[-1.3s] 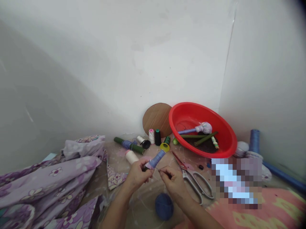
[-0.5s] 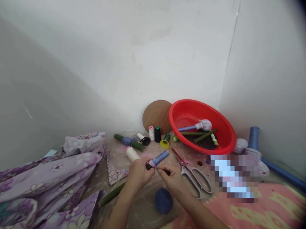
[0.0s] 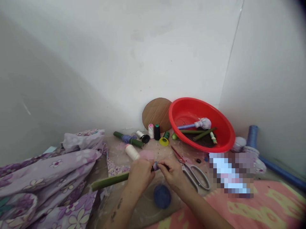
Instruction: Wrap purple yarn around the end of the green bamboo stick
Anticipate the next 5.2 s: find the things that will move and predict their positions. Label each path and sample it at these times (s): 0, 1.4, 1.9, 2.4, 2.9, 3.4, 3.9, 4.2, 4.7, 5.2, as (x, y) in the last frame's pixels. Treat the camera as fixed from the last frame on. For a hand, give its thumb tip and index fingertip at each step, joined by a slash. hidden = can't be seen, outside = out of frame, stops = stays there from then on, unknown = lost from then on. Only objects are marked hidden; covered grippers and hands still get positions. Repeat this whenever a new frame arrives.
green bamboo stick with purple-wrapped end: (128, 176) (132, 173) (131, 177) (140, 176) (141, 174) (134, 173) (132, 168) (130, 164) (131, 166) (137, 171)
ball of purple yarn: (162, 196) (162, 196) (174, 203) (183, 212) (194, 225) (197, 222) (197, 222) (192, 219) (169, 185) (151, 157)
left hand: (151, 170)/(152, 166) (155, 178)/(151, 178) (150, 185)/(148, 185) (157, 184)/(157, 184) (157, 180)/(160, 168) (152, 183)/(154, 181) (141, 159)/(143, 162) (136, 153)/(137, 158) (134, 150)/(137, 156) (141, 152)/(145, 159)
right hand: (160, 165)/(157, 168) (159, 168)/(159, 171) (161, 168)/(162, 169) (160, 165)/(161, 168) (160, 164)/(167, 169) (161, 164)/(164, 167) (170, 167)/(166, 161) (192, 228)/(177, 205) (170, 162)/(161, 154) (149, 163)/(146, 164)

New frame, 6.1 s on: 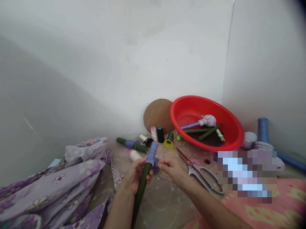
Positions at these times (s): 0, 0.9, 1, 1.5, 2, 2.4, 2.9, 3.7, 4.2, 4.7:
green bamboo stick with purple-wrapped end: (143, 180) (144, 182) (144, 181) (144, 176) (137, 177) (128, 188) (127, 185) (134, 183) (146, 181) (138, 180)
left hand: (146, 160)/(151, 166) (155, 163)/(154, 165) (155, 164)/(154, 165) (155, 168)/(155, 162) (152, 168)/(150, 164) (151, 171)/(149, 170) (151, 174)/(151, 172) (156, 184)/(156, 181) (160, 187)/(162, 185) (163, 184)/(158, 180)
right hand: (158, 165)/(158, 170) (160, 165)/(158, 171) (160, 165)/(158, 171) (161, 169)/(157, 171) (160, 168)/(157, 171) (159, 167)/(158, 169) (161, 167)/(160, 169) (161, 169)/(161, 171) (164, 170)/(163, 174) (164, 170)/(163, 171)

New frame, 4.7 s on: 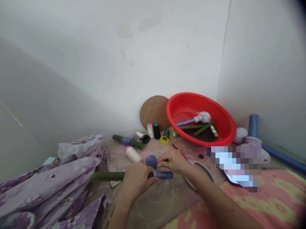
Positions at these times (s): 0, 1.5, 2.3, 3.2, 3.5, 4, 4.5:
green bamboo stick with purple-wrapped end: (133, 176) (143, 179) (139, 174) (141, 176) (139, 177) (139, 172) (136, 171)
left hand: (157, 179)/(153, 175) (151, 166)/(151, 178) (143, 153)/(150, 164) (151, 158)/(150, 157) (150, 159)/(148, 158) stops
right hand: (159, 165)/(158, 166) (160, 163)/(159, 163) (154, 159)/(153, 164) (156, 156)/(154, 160) (157, 158)/(155, 164) (156, 161)/(156, 168) (156, 162)/(155, 168)

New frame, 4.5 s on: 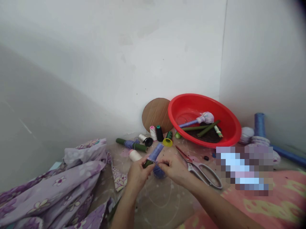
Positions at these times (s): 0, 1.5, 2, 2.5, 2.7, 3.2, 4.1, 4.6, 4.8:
green bamboo stick with purple-wrapped end: (141, 174) (139, 192) (152, 190) (146, 187) (145, 185) (144, 183) (142, 180) (142, 180) (142, 177)
left hand: (155, 164)/(154, 161) (159, 193)/(159, 194) (166, 198)/(165, 201) (160, 173)/(162, 172) (155, 167)/(159, 168) (153, 163)/(155, 159) (152, 163)/(151, 163) (153, 165)/(152, 163) (154, 167)/(152, 162)
right hand: (161, 165)/(160, 171) (162, 176)/(163, 177) (163, 174)/(164, 175) (160, 163)/(162, 169) (160, 161)/(161, 168) (160, 161)/(161, 167) (159, 165)/(158, 170) stops

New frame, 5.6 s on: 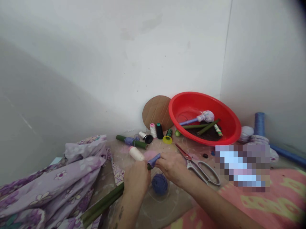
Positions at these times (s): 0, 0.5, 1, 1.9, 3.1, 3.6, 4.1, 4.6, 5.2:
green bamboo stick with purple-wrapped end: (123, 189) (128, 177) (144, 176) (122, 170) (108, 173) (106, 174) (107, 172) (110, 171) (116, 171)
left hand: (149, 169)/(147, 168) (153, 173)/(155, 169) (160, 183)/(163, 179) (144, 170)/(148, 162) (126, 156)/(121, 150) (123, 153)/(118, 148) (124, 153)/(119, 147) (127, 152)/(122, 145) (132, 155)/(128, 147)
right hand: (159, 163)/(158, 166) (159, 162)/(163, 162) (163, 164)/(163, 165) (171, 147)/(173, 150) (180, 139)/(178, 133) (198, 129)/(196, 120) (179, 158)/(176, 156) (171, 156)/(172, 159) unknown

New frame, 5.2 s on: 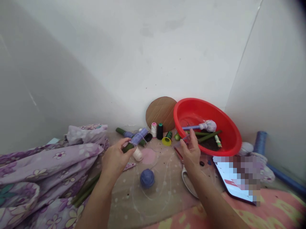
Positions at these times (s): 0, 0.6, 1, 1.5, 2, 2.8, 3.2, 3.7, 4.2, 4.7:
green bamboo stick with purple-wrapped end: (115, 161) (114, 160) (121, 153) (121, 153) (129, 165) (136, 168) (138, 168) (138, 167) (139, 164) (139, 162)
ball of purple yarn: (147, 178) (149, 183) (153, 145) (154, 138) stops
left hand: (133, 148)/(130, 141) (132, 147)/(129, 139) (135, 145)/(131, 135) (137, 152)/(133, 137) (143, 168)/(147, 159) (148, 159)/(152, 156) (151, 157)/(151, 155) (151, 156)/(150, 154) (151, 159)/(150, 157) (151, 162)/(150, 158)

